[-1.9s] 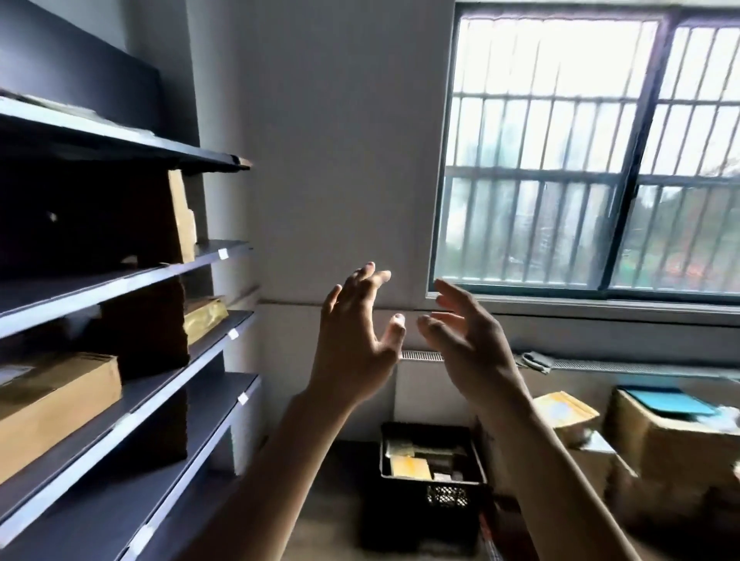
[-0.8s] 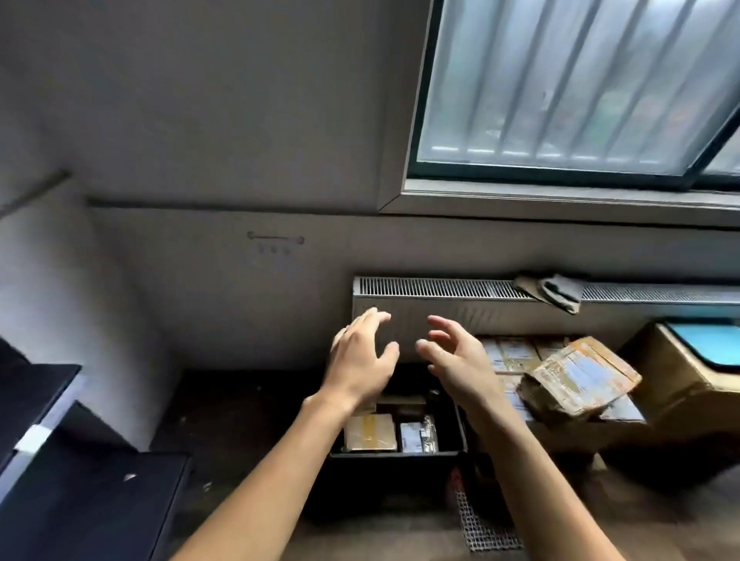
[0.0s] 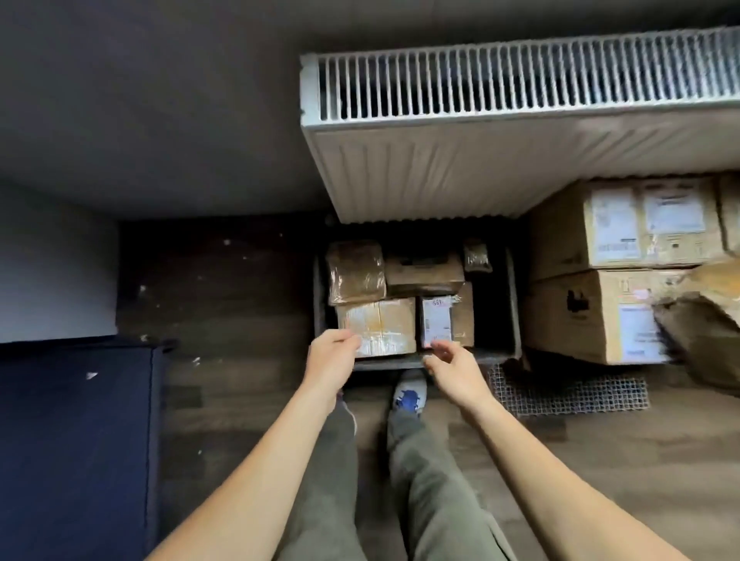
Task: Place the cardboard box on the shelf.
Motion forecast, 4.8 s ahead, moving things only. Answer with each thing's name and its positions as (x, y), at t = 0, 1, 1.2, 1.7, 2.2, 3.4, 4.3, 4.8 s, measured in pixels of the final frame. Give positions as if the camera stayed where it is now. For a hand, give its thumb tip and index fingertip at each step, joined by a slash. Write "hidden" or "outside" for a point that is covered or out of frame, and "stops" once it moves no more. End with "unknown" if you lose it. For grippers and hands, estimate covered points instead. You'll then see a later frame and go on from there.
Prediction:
cardboard box with orange and yellow tape: (378, 327) (378, 331) (378, 332) (323, 300) hidden hidden hidden hidden
left hand: (358, 341)/(359, 335) (354, 322)/(344, 326) (348, 323)/(337, 322) (224, 327)/(248, 327) unknown
right hand: (423, 362)/(426, 351) (408, 329)/(415, 320) (413, 327)/(417, 323) (423, 295)/(399, 314) outside unknown

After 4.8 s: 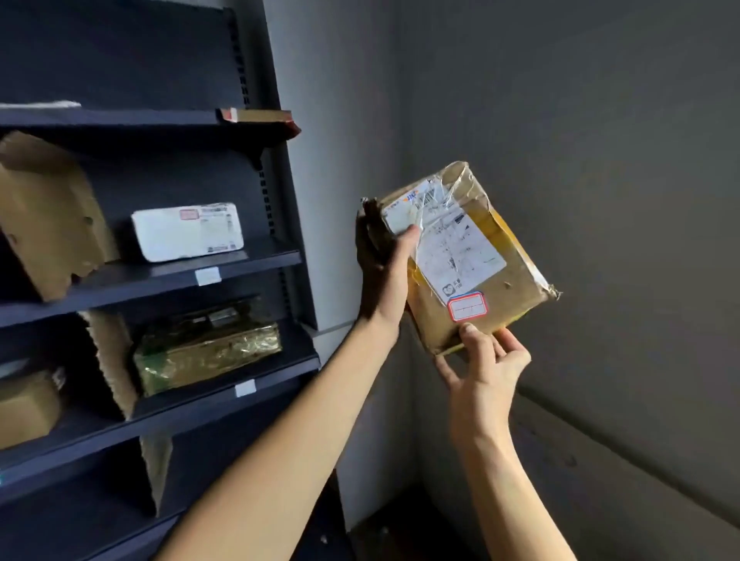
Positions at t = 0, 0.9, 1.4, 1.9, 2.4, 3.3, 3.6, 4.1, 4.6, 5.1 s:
cardboard box with orange and yellow tape: (459, 257) outside outside outside outside hidden hidden hidden hidden hidden
left hand: (419, 226)/(397, 220) outside outside outside outside unknown
right hand: (471, 330)/(490, 324) outside/(88, 412) outside outside outside unknown

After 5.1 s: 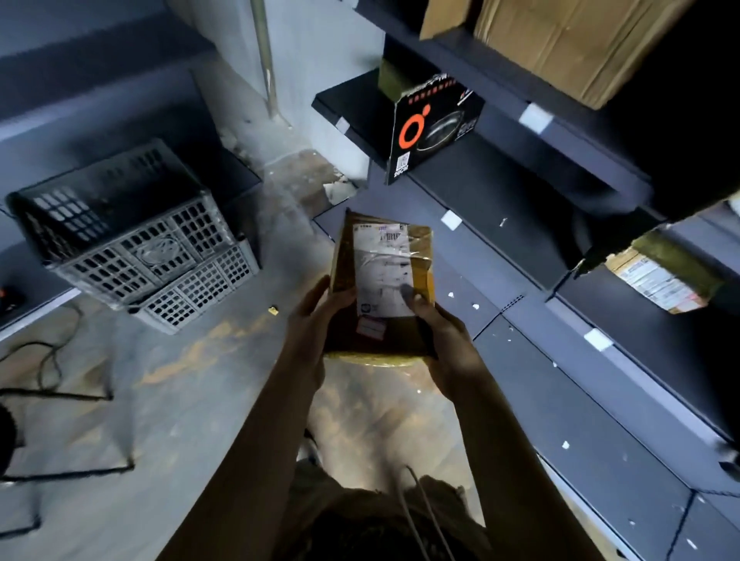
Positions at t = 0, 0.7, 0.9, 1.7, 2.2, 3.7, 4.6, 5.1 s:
cardboard box with orange and yellow tape: (382, 287) (274, 135) (262, 116) (329, 162) (455, 164) (468, 125) (526, 151) hidden
left hand: (354, 297)/(348, 279) (263, 171)/(258, 164) (253, 153)/(245, 151) (335, 198)/(337, 223) (432, 198)/(411, 223) (482, 147)/(476, 148) (604, 399)/(610, 403) outside
right hand: (411, 294)/(399, 293) (314, 179)/(316, 184) (300, 157)/(300, 167) (362, 226)/(360, 225) (464, 209)/(466, 216) (468, 177)/(466, 186) (628, 441)/(625, 432) outside

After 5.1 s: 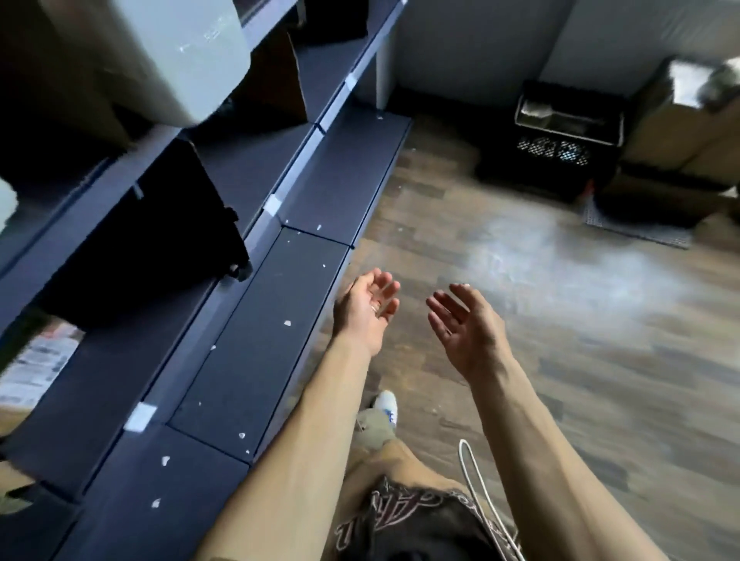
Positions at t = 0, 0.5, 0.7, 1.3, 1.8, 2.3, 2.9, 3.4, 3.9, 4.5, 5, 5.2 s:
crumpled box wrapped in shiny tape: hidden (531, 115) (531, 115) (531, 115) (531, 115) (531, 115) (531, 115) (530, 115) (523, 123) (536, 104) (591, 40) outside
left hand: (377, 276)/(384, 273) (518, 153)/(528, 150) (548, 113)/(557, 113) (579, 23)/(587, 31) outside outside (572, 46)/(572, 53) (545, 90)/(537, 97) (536, 100)/(533, 105) (552, 75)/(546, 84) outside/(595, 2) outside
right hand: (454, 287)/(444, 285) (586, 176)/(572, 176) (620, 126)/(609, 125) (627, 40)/(614, 46) (621, 1)/(611, 8) outside (593, 58)/(590, 58) (554, 94)/(554, 110) (546, 107)/(549, 119) (561, 93)/(560, 95) (615, 16)/(610, 23) outside

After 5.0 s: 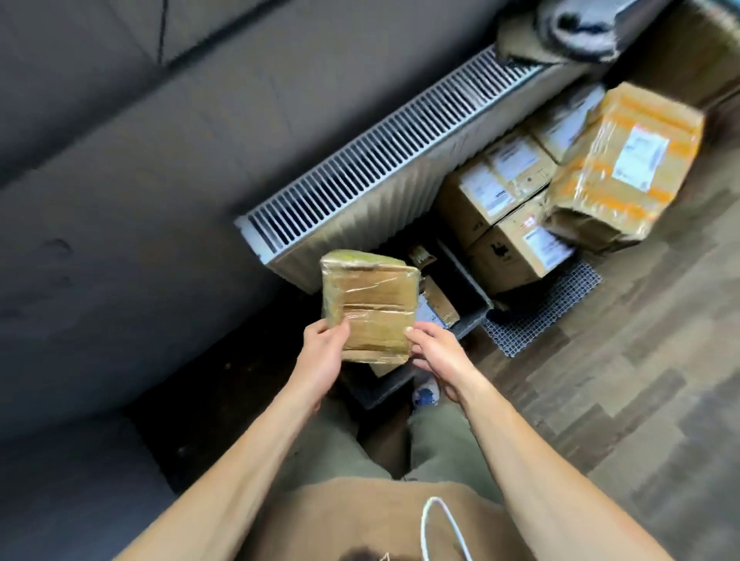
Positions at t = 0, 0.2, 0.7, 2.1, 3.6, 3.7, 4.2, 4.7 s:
crumpled box wrapped in shiny tape: (370, 308) (355, 275) (338, 280) (289, 308) (318, 286) (322, 286) (352, 318) (350, 344)
left hand: (349, 315)/(343, 321) (319, 316)/(324, 305) (314, 378)/(326, 380) (167, 393)/(235, 328) (275, 328)/(271, 365) (278, 328)/(273, 363) (313, 359)/(294, 380) (334, 381)/(298, 393)
right hand: (406, 330)/(403, 330) (448, 277)/(412, 292) (436, 273)/(393, 301) (401, 306)/(410, 307) (390, 287)/(397, 278) (395, 283)/(403, 282) (393, 274)/(400, 201) (403, 300)/(396, 292)

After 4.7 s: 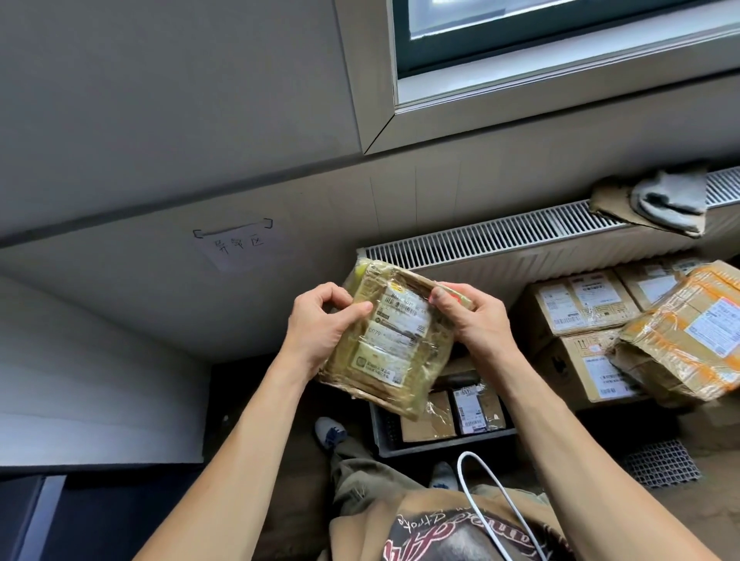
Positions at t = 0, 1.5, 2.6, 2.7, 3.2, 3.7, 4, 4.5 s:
crumpled box wrapped in shiny tape: (392, 335) (368, 305) (371, 337) (370, 336) (362, 348) (367, 346) (364, 334) (389, 322)
left hand: (375, 305)/(354, 309) (330, 284)/(350, 287) (395, 251)/(377, 248) (392, 258)/(372, 247) (363, 271)/(372, 267) (375, 255)/(367, 264) (345, 239)/(336, 263) (353, 242)/(356, 263)
right hand: (432, 292)/(431, 291) (389, 293)/(425, 265) (394, 295)/(391, 294) (394, 300)/(389, 296) (387, 303)/(381, 300) (389, 294)/(386, 285) (438, 277)/(402, 279) (428, 260)/(422, 274)

